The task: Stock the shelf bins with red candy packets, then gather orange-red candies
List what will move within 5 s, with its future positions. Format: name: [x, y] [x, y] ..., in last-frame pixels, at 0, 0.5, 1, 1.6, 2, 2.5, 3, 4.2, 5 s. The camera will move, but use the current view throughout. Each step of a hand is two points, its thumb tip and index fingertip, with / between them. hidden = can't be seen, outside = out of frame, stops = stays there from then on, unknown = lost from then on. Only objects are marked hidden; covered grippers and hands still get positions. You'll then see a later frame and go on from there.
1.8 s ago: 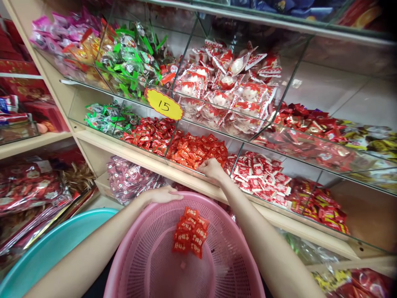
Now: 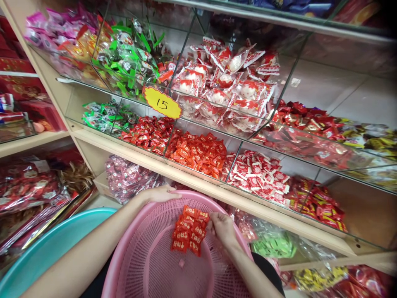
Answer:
orange-red candy packet: [203, 217] [204, 224] [203, 215] [199, 225] [194, 226] [194, 227] [198, 232] stops
orange-red candy packet: hidden hidden hidden hidden hidden hidden hidden [196, 175] [188, 209]
right hand: [210, 210]/[209, 224] [207, 214]/[206, 223] [212, 214]/[211, 220] [198, 226]/[197, 233] [195, 225]/[195, 234] [195, 224]/[197, 235] [198, 184]/[195, 189] [196, 169]/[198, 169] [188, 211]/[185, 205]

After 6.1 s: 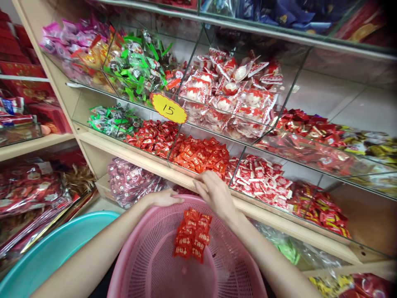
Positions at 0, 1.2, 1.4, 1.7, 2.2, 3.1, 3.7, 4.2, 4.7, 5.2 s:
orange-red candy packet: hidden hidden [193, 200] [206, 231] [205, 233] [202, 231] [200, 234] [202, 229] stops
right hand: [197, 183]/[194, 181] [207, 168]/[207, 172] [203, 201]/[203, 208] [209, 226]/[213, 235] [208, 225]/[213, 236] [208, 231]/[208, 224] [208, 233]/[211, 230] unknown

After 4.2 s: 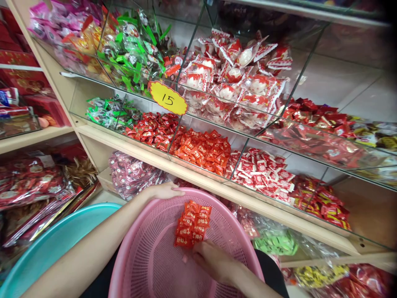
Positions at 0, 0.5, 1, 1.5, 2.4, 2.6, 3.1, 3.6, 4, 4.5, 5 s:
orange-red candy packet: hidden hidden hidden hidden hidden [199, 193] [198, 216] [196, 219] [200, 227] stops

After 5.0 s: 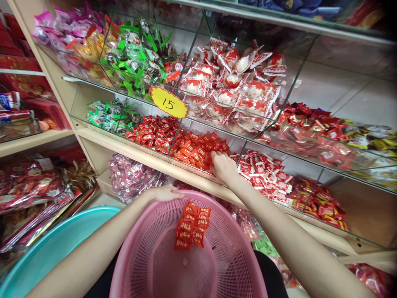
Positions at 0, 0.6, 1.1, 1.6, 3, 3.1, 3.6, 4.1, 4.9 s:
orange-red candy packet: hidden [195, 208] [189, 212] [189, 212] [190, 216] [190, 216] [190, 216] hidden hidden
right hand: [214, 164]/[213, 159] [192, 210]/[193, 205] [188, 220]/[191, 216] [189, 219]/[192, 214] [216, 164]/[214, 166] [216, 165]/[214, 167] [217, 165]/[214, 166] [192, 205]/[188, 195] [194, 208]/[190, 202]

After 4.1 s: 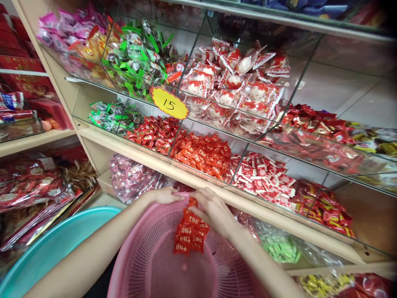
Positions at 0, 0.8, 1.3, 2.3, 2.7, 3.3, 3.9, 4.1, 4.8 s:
orange-red candy packet: [193, 203] [193, 210] [198, 215] [202, 219] [202, 219] [202, 219] [202, 219] hidden hidden
orange-red candy packet: hidden hidden hidden hidden hidden hidden [198, 196] [204, 215] [206, 223]
right hand: [191, 208]/[188, 197] [194, 211]/[190, 204] [201, 214]/[198, 210] [199, 202]/[193, 197] [200, 161]/[204, 164] [206, 162]/[206, 165] [211, 193]/[208, 198] [213, 211]/[214, 219] [211, 216]/[212, 226]

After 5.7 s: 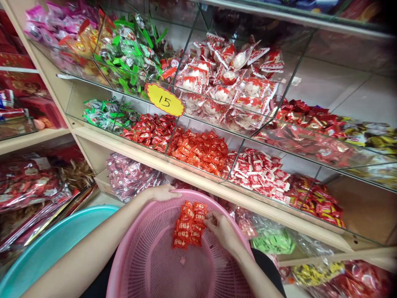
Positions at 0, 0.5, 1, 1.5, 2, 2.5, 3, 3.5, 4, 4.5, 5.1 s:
orange-red candy packet: hidden hidden hidden hidden hidden hidden [192, 193] [193, 204] stops
right hand: [205, 219]/[207, 222] [207, 213]/[209, 221] [213, 166]/[209, 165] [211, 171]/[207, 169] [212, 170]/[206, 170] [209, 164]/[207, 164] [193, 199]/[191, 194] [197, 206]/[192, 200] [195, 206]/[191, 199] [196, 180]/[190, 175] [192, 163]/[192, 158]

